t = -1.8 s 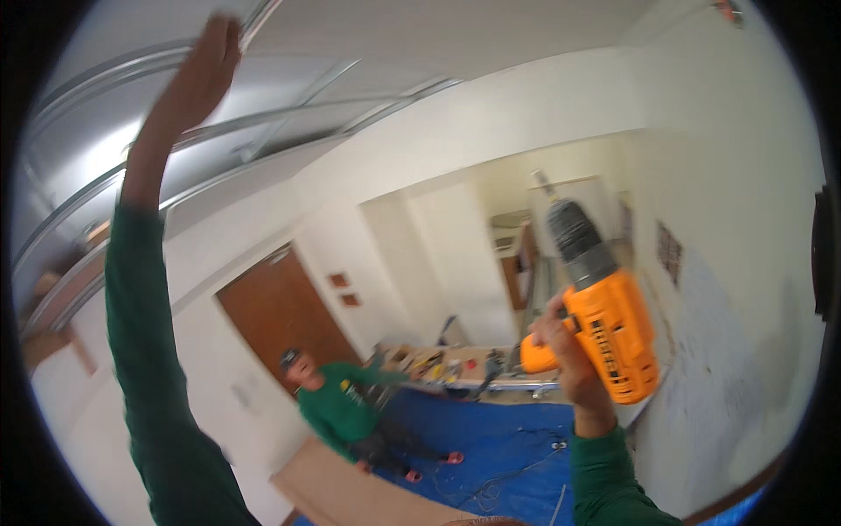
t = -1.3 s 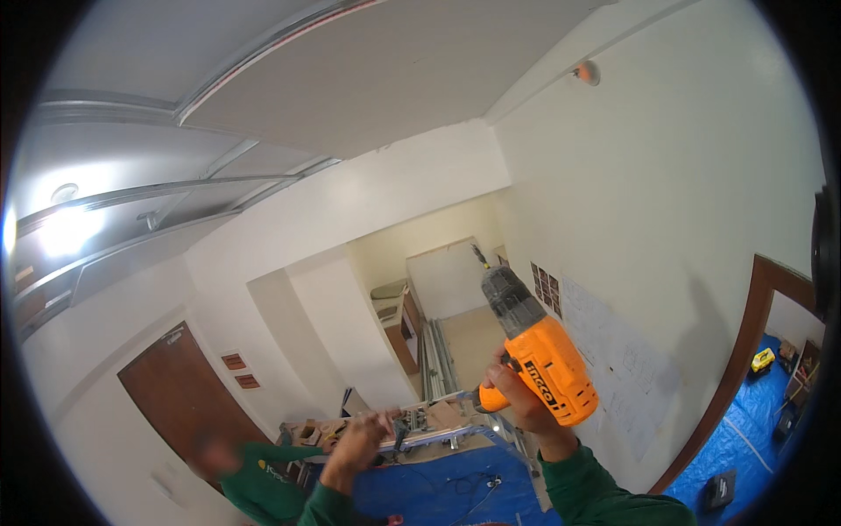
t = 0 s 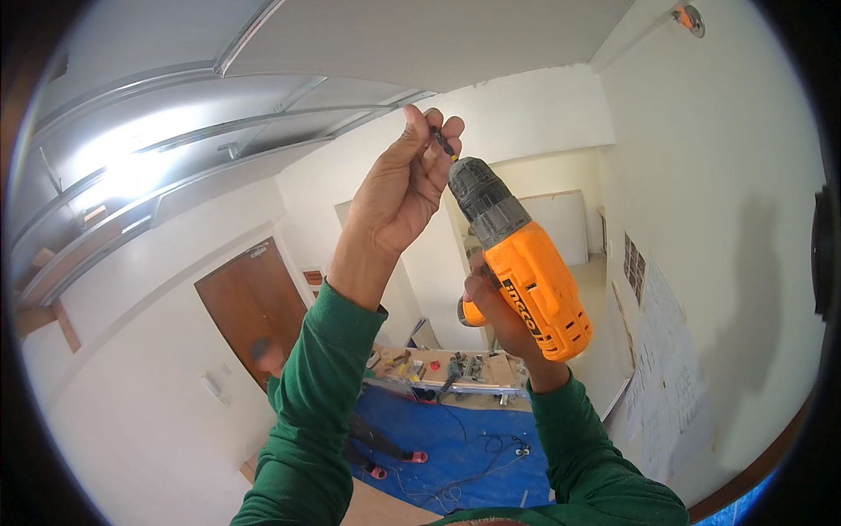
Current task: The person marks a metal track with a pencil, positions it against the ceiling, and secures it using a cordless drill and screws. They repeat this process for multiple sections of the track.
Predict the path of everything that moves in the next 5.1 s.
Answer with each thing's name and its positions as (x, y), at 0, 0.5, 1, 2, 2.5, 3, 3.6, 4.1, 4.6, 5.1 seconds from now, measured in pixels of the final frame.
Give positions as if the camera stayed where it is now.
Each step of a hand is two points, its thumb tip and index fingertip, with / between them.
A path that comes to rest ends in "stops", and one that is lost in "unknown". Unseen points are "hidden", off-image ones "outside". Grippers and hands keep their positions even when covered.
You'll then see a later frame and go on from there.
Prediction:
orange cordless drill: (520, 267) (511, 262) (474, 170) (476, 113) (437, 60) (436, 25) (437, 20) (438, 17) (445, 16) (447, 14)
black screw: (432, 130) (421, 123) (417, 45) (404, 12) outside hidden hidden hidden hidden hidden
left hand: (405, 110)/(433, 125) (399, 102)/(424, 116) (399, 32)/(415, 40) outside outside outside outside outside outside outside
right hand: (472, 287)/(475, 264) (463, 286)/(467, 265) (428, 185)/(432, 173) (437, 136)/(443, 121) (409, 80)/(429, 55) (387, 57)/(410, 24) (390, 48)/(409, 21) (393, 43)/(412, 19) (394, 42)/(411, 19) (400, 39)/(413, 17)

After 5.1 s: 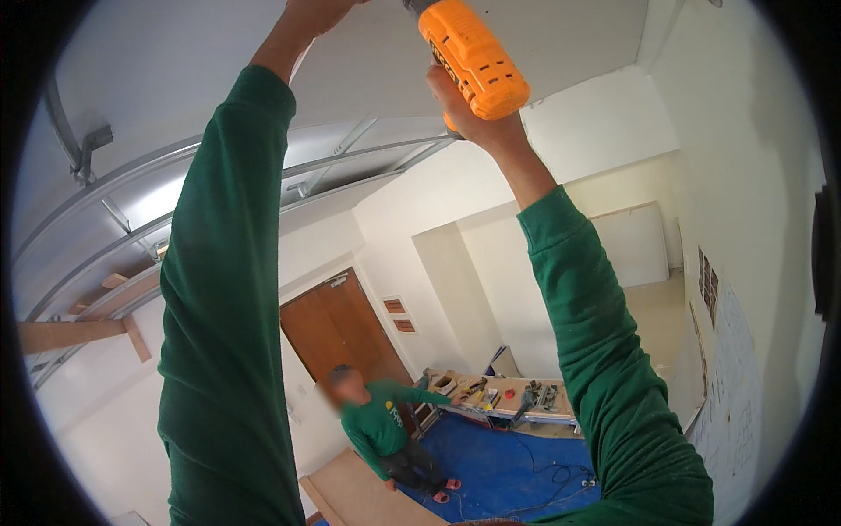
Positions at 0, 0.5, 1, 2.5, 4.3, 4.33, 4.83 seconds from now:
orange cordless drill: (465, 47) (467, 45) (470, 41) (469, 39) (480, 41) (489, 50) (626, 373)
left hand: outside outside outside outside outside outside (355, 451)/(375, 387)
right hand: (423, 84)/(433, 57) (422, 82)/(437, 48) (428, 78)/(442, 46) (428, 83)/(448, 39) (471, 67)/(473, 38) (478, 72)/(479, 42) (589, 386)/(593, 373)

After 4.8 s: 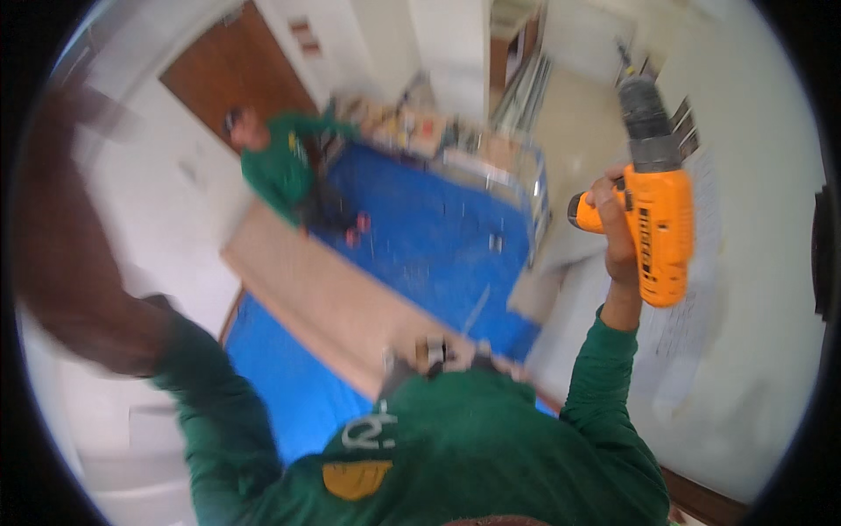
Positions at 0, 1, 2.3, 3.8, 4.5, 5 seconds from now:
orange cordless drill: (654, 204) (505, 403) (505, 411) (414, 325) (417, 270) (418, 244)
left hand: (238, 406)/(200, 255) (447, 356)/(443, 355) (444, 357)/(440, 355) (410, 327)/(421, 338) (427, 269)/(442, 270) (405, 243)/(418, 258)
right hand: (598, 191)/(605, 172) (506, 402)/(510, 390) (507, 411)/(512, 400) (407, 339)/(416, 321) (420, 287)/(424, 271) (400, 272)/(417, 232)

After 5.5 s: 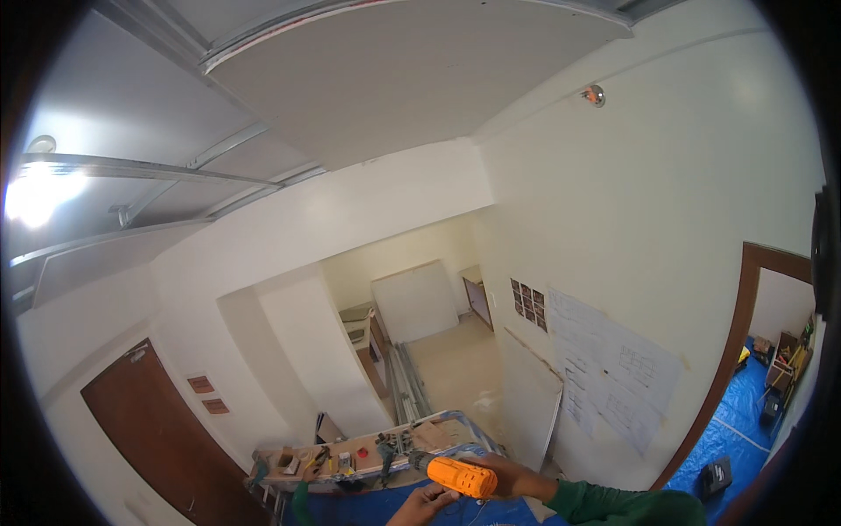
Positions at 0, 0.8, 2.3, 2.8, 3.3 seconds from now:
orange cordless drill: (455, 475) (455, 418) (450, 368) (420, 248) (376, 202)
black screw: hidden (379, 369) (379, 261) (367, 103) (317, 85)
left hand: (449, 497)/(458, 492) (380, 373)/(390, 367) (379, 270)/(394, 269) (365, 113)/(378, 130) (322, 95)/(339, 106)
right hand: (466, 498)/(451, 466) (446, 452)/(436, 408) (438, 369)/(436, 354) (406, 233)/(398, 237) (344, 214)/(350, 208)

